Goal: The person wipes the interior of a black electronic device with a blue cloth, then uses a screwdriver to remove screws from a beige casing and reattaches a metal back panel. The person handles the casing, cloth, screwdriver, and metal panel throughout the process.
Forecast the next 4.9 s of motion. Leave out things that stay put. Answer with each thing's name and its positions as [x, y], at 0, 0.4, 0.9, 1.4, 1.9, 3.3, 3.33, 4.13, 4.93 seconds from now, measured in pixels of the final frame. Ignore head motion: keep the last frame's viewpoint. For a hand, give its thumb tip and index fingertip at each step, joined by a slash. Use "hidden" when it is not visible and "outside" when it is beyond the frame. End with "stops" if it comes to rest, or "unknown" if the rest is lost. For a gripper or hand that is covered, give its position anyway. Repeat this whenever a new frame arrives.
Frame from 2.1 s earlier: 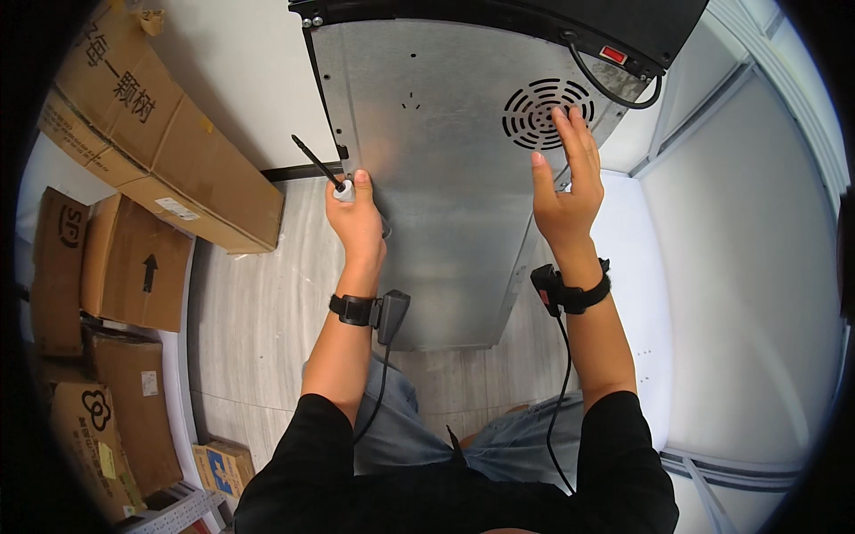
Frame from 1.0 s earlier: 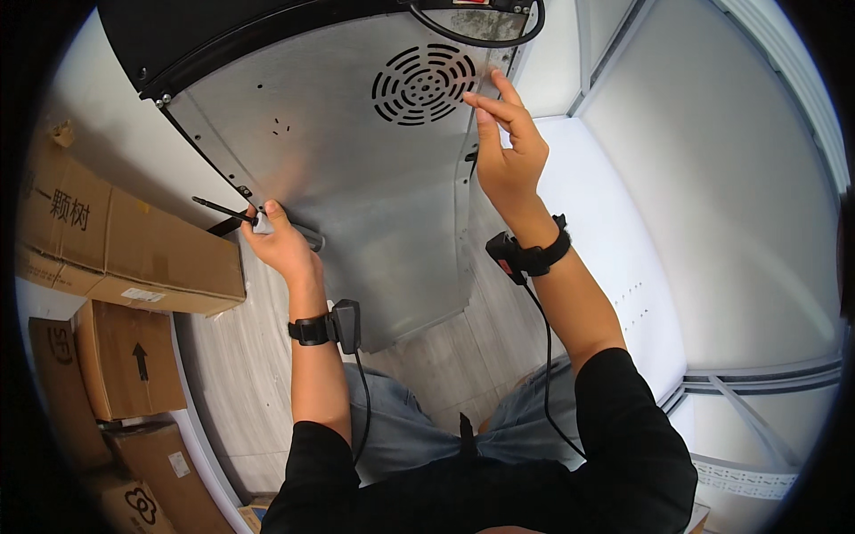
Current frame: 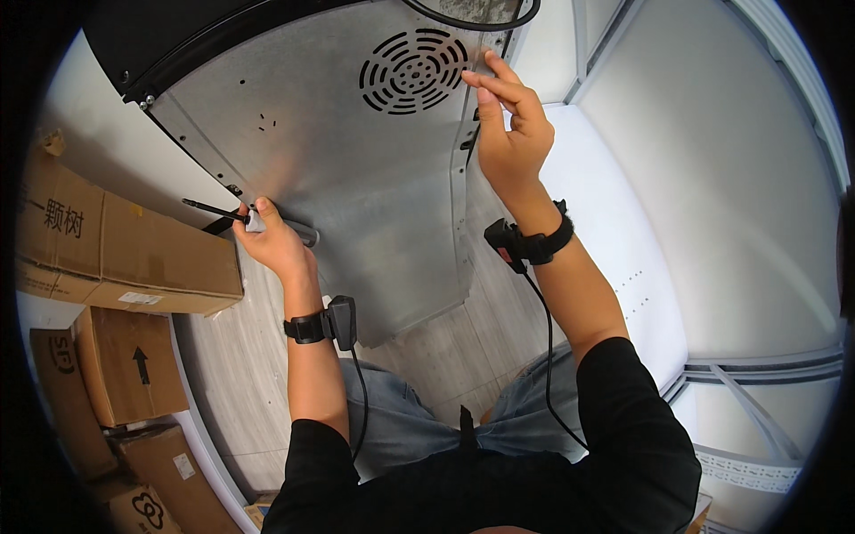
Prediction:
gray-handled screwdriver: [254, 220] [255, 221] [254, 222] [254, 222] [258, 223] [586, 196] [593, 192] [653, 265] [648, 228]
small dark screw: hidden [489, 66] [499, 44] [504, 39] [499, 37] hidden hidden hidden hidden
left hand: [259, 198]/[248, 202] [259, 196]/[248, 201] [258, 198]/[247, 202] [259, 198]/[247, 204] [263, 198]/[246, 202] [590, 178]/[594, 183] [597, 177]/[600, 182] [614, 253]/[610, 246] [608, 229]/[604, 231]
right hand: [483, 89]/[478, 76] [509, 74]/[511, 70] [501, 53]/[501, 46] [494, 45]/[503, 38] [486, 42]/[495, 39] [606, 196]/[606, 197] [612, 202]/[610, 201] [653, 275]/[646, 271] [648, 246]/[644, 237]

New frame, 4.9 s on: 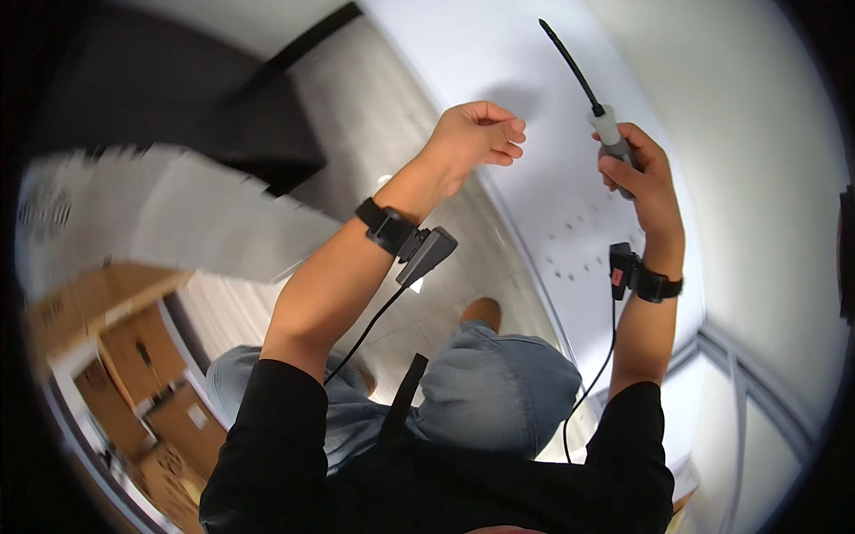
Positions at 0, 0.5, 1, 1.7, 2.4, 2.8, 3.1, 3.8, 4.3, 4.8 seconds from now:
gray-handled screwdriver: [607, 127] [166, 442] [84, 372] [74, 366] [73, 371] [74, 372] [74, 374] [74, 372] [77, 372] [79, 377]
small dark screw: hidden hidden hidden hidden [63, 354] [49, 345] [47, 330] hidden hidden hidden
left hand: [522, 128]/[517, 132] [178, 356]/[189, 358] [199, 301]/[204, 278] [190, 277]/[195, 278] [67, 362]/[66, 351] [53, 355]/[48, 338] [50, 340]/[47, 324] [47, 335]/[47, 329] [48, 324]/[50, 321] [49, 331]/[52, 314]
right hand: [602, 165]/[599, 145] [214, 462]/[184, 464] [92, 383]/[85, 390] [84, 378]/[76, 381] [84, 383]/[74, 384] [83, 381]/[77, 385] [83, 383]/[76, 386] [84, 383]/[74, 380] [82, 379]/[78, 381] [86, 382]/[81, 388]

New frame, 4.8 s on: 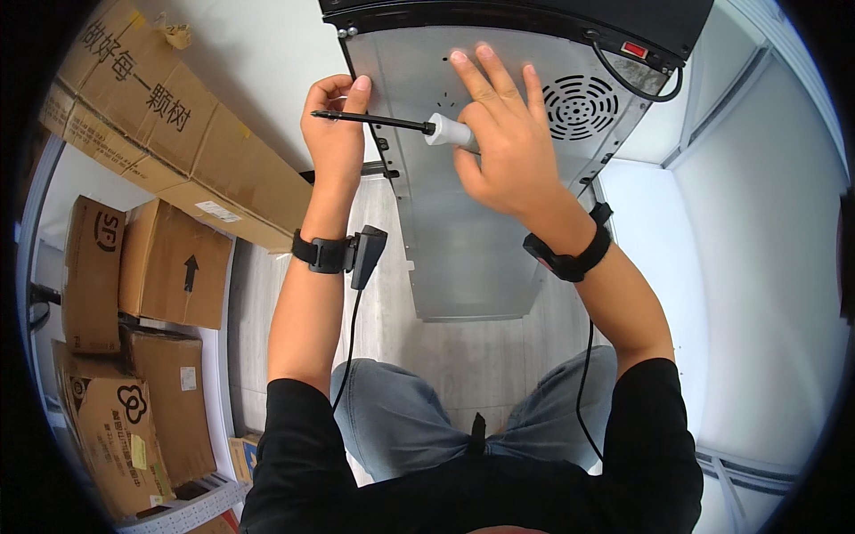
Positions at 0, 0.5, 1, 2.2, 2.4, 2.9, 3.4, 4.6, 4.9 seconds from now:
gray-handled screwdriver: [442, 131] [460, 153] [481, 178] [691, 367] [690, 359] [696, 321] [695, 280] [668, 314] [670, 315]
small dark screw: hidden hidden hidden [685, 358] [685, 351] [683, 326] [678, 292] [645, 243] [643, 243]
left hand: [366, 79]/[356, 81] [373, 81]/[364, 85] [365, 84]/[351, 83] [677, 366]/[676, 363] [674, 364]/[673, 361] [687, 318]/[684, 322] [675, 288]/[676, 298] [645, 235]/[650, 245] [645, 238]/[648, 246]
right hand: [477, 140]/[479, 134] [485, 161]/[486, 155] [493, 189]/[497, 179] [685, 364]/[683, 368] [685, 359]/[683, 362] [689, 331]/[687, 332] [680, 299]/[682, 295] [668, 344]/[673, 318] [669, 344]/[676, 318]

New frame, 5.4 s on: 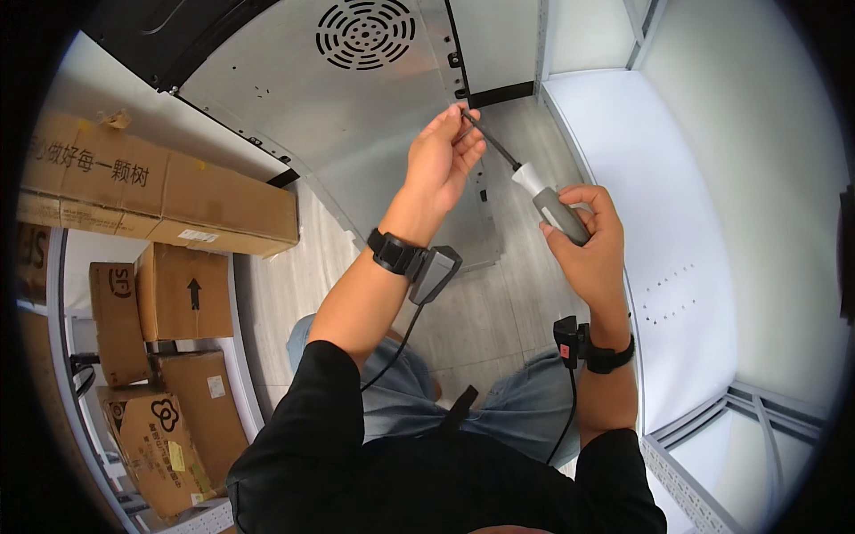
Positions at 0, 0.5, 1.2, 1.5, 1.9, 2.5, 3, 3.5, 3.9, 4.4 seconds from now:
gray-handled screwdriver: [529, 178] [498, 132] [483, 121] [482, 121] [479, 123] [488, 117] [495, 107] stops
small dark screw: [462, 108] [465, 49] [455, 38] [453, 38] [453, 37] [440, 39] [436, 41] [433, 40] [438, 39] [431, 42]
left hand: [451, 106]/[465, 109] [455, 50]/[471, 51] [451, 46]/[462, 47] [449, 45]/[460, 47] [450, 45]/[460, 46] [450, 53]/[469, 51] [459, 51]/[478, 47] [464, 53]/[483, 55] [463, 56]/[489, 58] [466, 57]/[487, 61]
right hand: [549, 233]/[561, 196] [508, 193]/[526, 170] [492, 183]/[503, 161] [489, 183]/[500, 161] [485, 189]/[494, 165] [489, 178]/[504, 151] [500, 180]/[524, 142] [491, 181]/[542, 148] [502, 177]/[545, 141] [500, 171]/[535, 134]

